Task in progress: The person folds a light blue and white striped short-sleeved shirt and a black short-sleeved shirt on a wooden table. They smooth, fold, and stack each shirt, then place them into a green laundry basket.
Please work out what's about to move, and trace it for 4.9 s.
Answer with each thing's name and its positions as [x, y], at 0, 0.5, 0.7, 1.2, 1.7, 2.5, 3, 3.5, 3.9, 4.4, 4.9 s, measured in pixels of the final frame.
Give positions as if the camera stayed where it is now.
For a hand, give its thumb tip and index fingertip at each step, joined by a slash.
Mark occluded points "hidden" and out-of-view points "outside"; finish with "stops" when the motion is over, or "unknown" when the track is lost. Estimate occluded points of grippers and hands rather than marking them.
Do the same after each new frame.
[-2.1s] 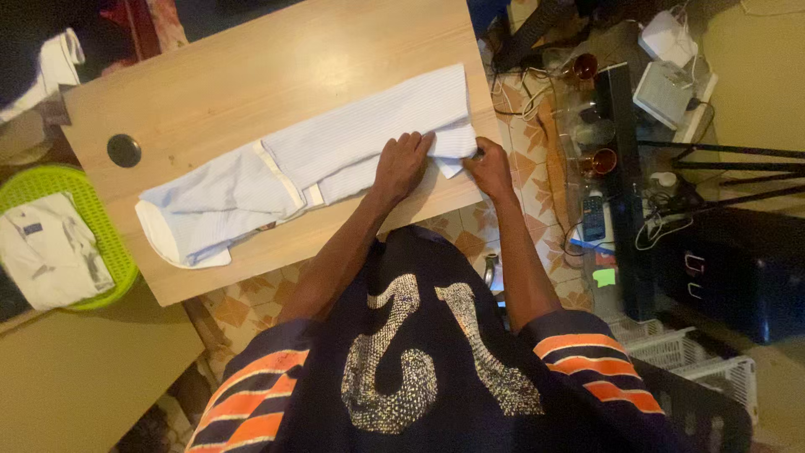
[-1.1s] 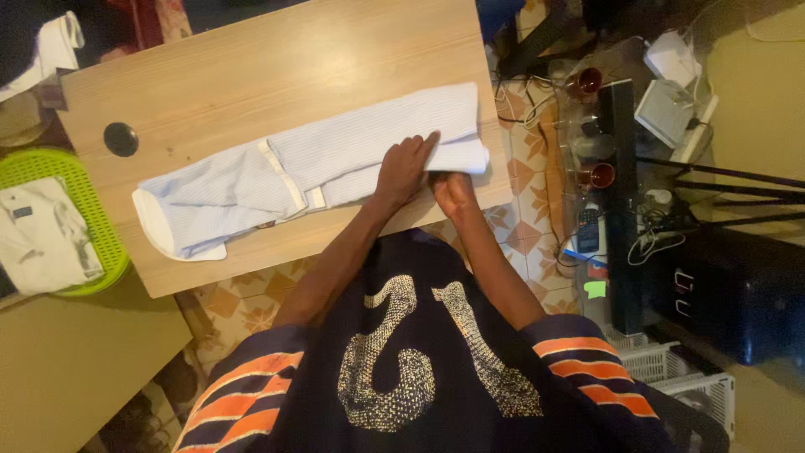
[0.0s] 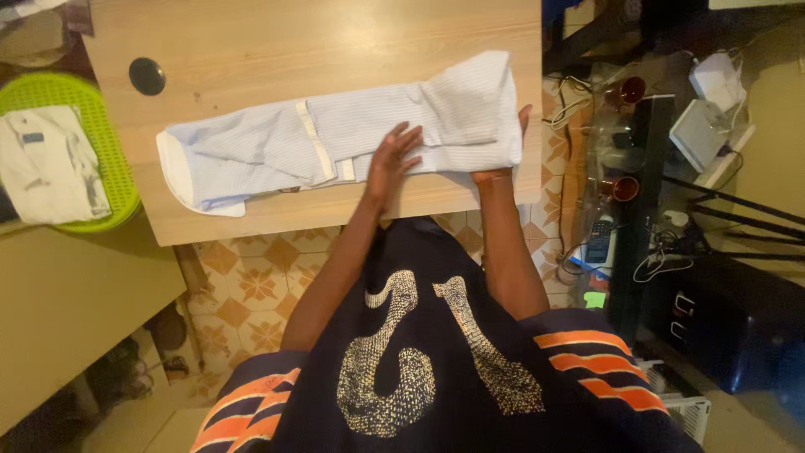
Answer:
light blue striped shirt with white collar: [340, 138] [289, 149] [292, 150] [311, 151] [310, 154] [312, 144] [240, 162] [224, 157] [240, 155] [246, 156] [246, 154]
left hand: [393, 137]/[408, 124] [324, 137]/[332, 132] [365, 137]/[336, 112] [352, 147]/[348, 123] [372, 169]/[369, 127] [394, 145]/[377, 126] [277, 155]/[276, 140] [176, 164]/[170, 148] [238, 160]/[220, 131] [243, 161]/[189, 121] [225, 152]/[212, 140]
right hand: [533, 110]/[500, 82] [348, 161]/[358, 124] [378, 149]/[397, 117] [377, 159]/[414, 127] [378, 160]/[413, 125] [410, 130]/[412, 109] [307, 182]/[284, 150] [274, 154]/[272, 138] [255, 161]/[253, 121] [260, 164]/[274, 112] [296, 152]/[311, 137]

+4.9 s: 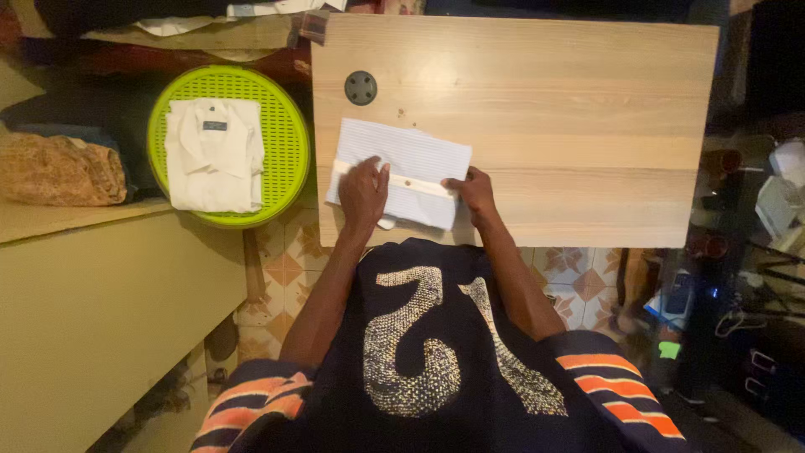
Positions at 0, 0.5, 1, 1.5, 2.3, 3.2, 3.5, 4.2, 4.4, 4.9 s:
light blue striped shirt with white collar: [400, 174] [449, 137] [434, 171] [440, 169] stops
left hand: [390, 169]/[376, 156] [378, 149]/[405, 150] [392, 178]/[382, 173] [444, 178]/[438, 169] [441, 171]/[438, 175] [438, 167]/[438, 173] [437, 168]/[436, 169] [437, 168]/[435, 166] [439, 174]/[435, 166] [438, 164]/[434, 163]
right hand: [444, 180]/[454, 169] [431, 212]/[414, 181] [435, 223]/[433, 211] [469, 190]/[467, 194] [458, 182]/[455, 182] [446, 172]/[444, 174] stops

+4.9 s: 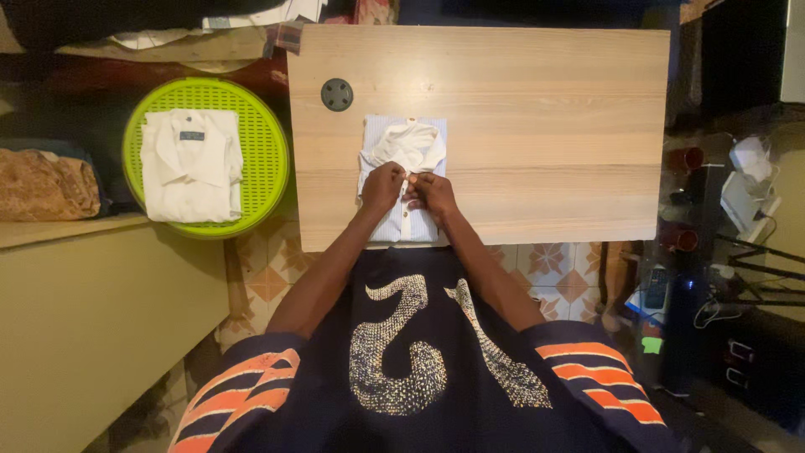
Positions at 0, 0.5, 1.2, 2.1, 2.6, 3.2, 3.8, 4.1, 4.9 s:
light blue striped shirt with white collar: [402, 175] [409, 176] [406, 173] [409, 173] [414, 179] [416, 182] [415, 183] [415, 184] [421, 182]
left hand: [404, 174]/[400, 174] [406, 135]/[395, 164] [376, 149]/[381, 152] [360, 135]/[372, 142] [383, 130]/[382, 138] [377, 135]/[386, 135] [398, 147]/[395, 130] [393, 137]/[388, 132] [376, 164]/[373, 148]
right hand: [412, 177]/[409, 182] [448, 149]/[445, 161] [441, 159]/[441, 157] [451, 144]/[450, 147] [452, 132]/[451, 134] [459, 135]/[462, 133] [459, 139]/[460, 131] [450, 139]/[452, 142] [468, 167]/[471, 155]

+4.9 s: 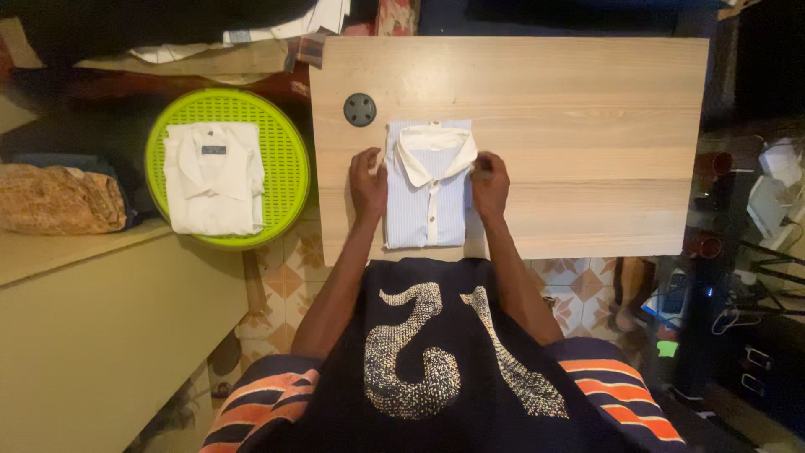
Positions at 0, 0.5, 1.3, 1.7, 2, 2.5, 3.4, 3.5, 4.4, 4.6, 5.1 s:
light blue striped shirt with white collar: [428, 184] [426, 181] [423, 178] [424, 179] [423, 177] [424, 182] [417, 245] [417, 251] [393, 205] [376, 196] [325, 169]
left hand: [382, 165]/[379, 149] [400, 155]/[412, 152] [439, 160]/[447, 149] [439, 169]/[446, 151] [405, 146]/[399, 131] [399, 178]/[398, 176] [379, 262]/[388, 251] [386, 273]/[395, 259] [350, 286]/[351, 267] [335, 278]/[337, 256] [292, 228]/[283, 213]
right hand: [475, 168]/[478, 156] [463, 165]/[456, 143] [450, 173]/[460, 171] [456, 169]/[466, 169] [461, 169]/[470, 171] [453, 171]/[452, 169] [449, 247]/[436, 231] [445, 249]/[432, 234] [403, 218]/[392, 202] [382, 209]/[372, 194] [317, 176]/[310, 158]

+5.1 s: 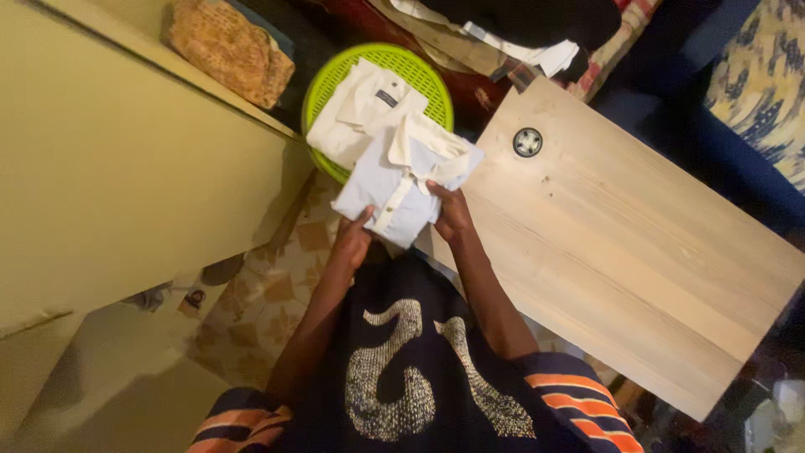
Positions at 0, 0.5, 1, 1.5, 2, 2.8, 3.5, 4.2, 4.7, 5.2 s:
light blue striped shirt with white collar: [404, 179] [381, 131] [385, 142] [377, 133] stops
black short-sleeved shirt: [535, 18] [535, 18] [535, 18] outside outside [612, 234] [612, 416] [685, 405] [719, 384] [739, 327]
left hand: [372, 210]/[367, 193] [352, 157]/[345, 151] [356, 135]/[350, 140] outside outside [523, 253]/[519, 252] [494, 343]/[502, 342] [563, 263]/[549, 258] [631, 265]/[619, 258] [659, 213]/[649, 203]
right hand: [427, 185]/[426, 167] [405, 143]/[404, 134] [426, 141]/[426, 125] [423, 117]/[427, 106] [451, 101]/[448, 98] [607, 274]/[603, 242] [637, 442]/[630, 394] [703, 432]/outside [783, 442]/outside outside

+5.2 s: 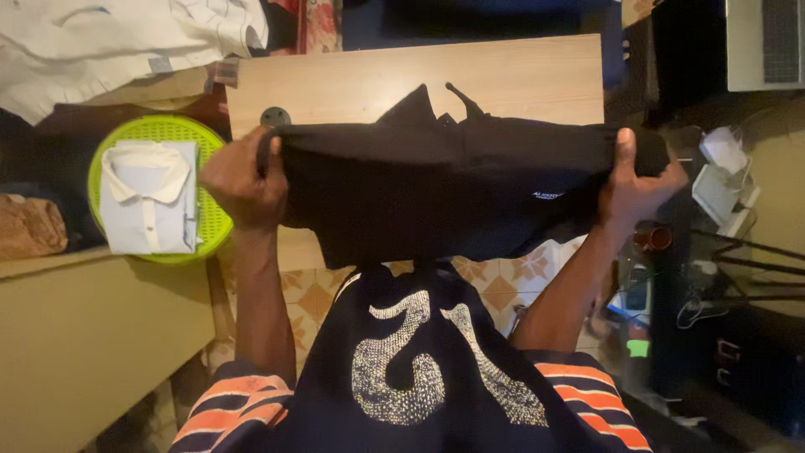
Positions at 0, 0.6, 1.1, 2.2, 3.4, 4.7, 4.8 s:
black short-sleeved shirt: [440, 182] [410, 144] [400, 148] [442, 156] [423, 233] [374, 146] [376, 147]
left hand: [276, 132]/[268, 126] [327, 134]/[300, 110] [326, 218]/[298, 214] [431, 277]/[435, 246] [299, 212]/[288, 203] [297, 224]/[257, 221] [293, 225]/[259, 225]
right hand: [624, 138]/[663, 151] [533, 112]/[556, 96] [489, 181]/[500, 183] [399, 158]/[401, 140] [577, 222]/[589, 193] [487, 174]/[512, 178] [478, 187]/[497, 195]

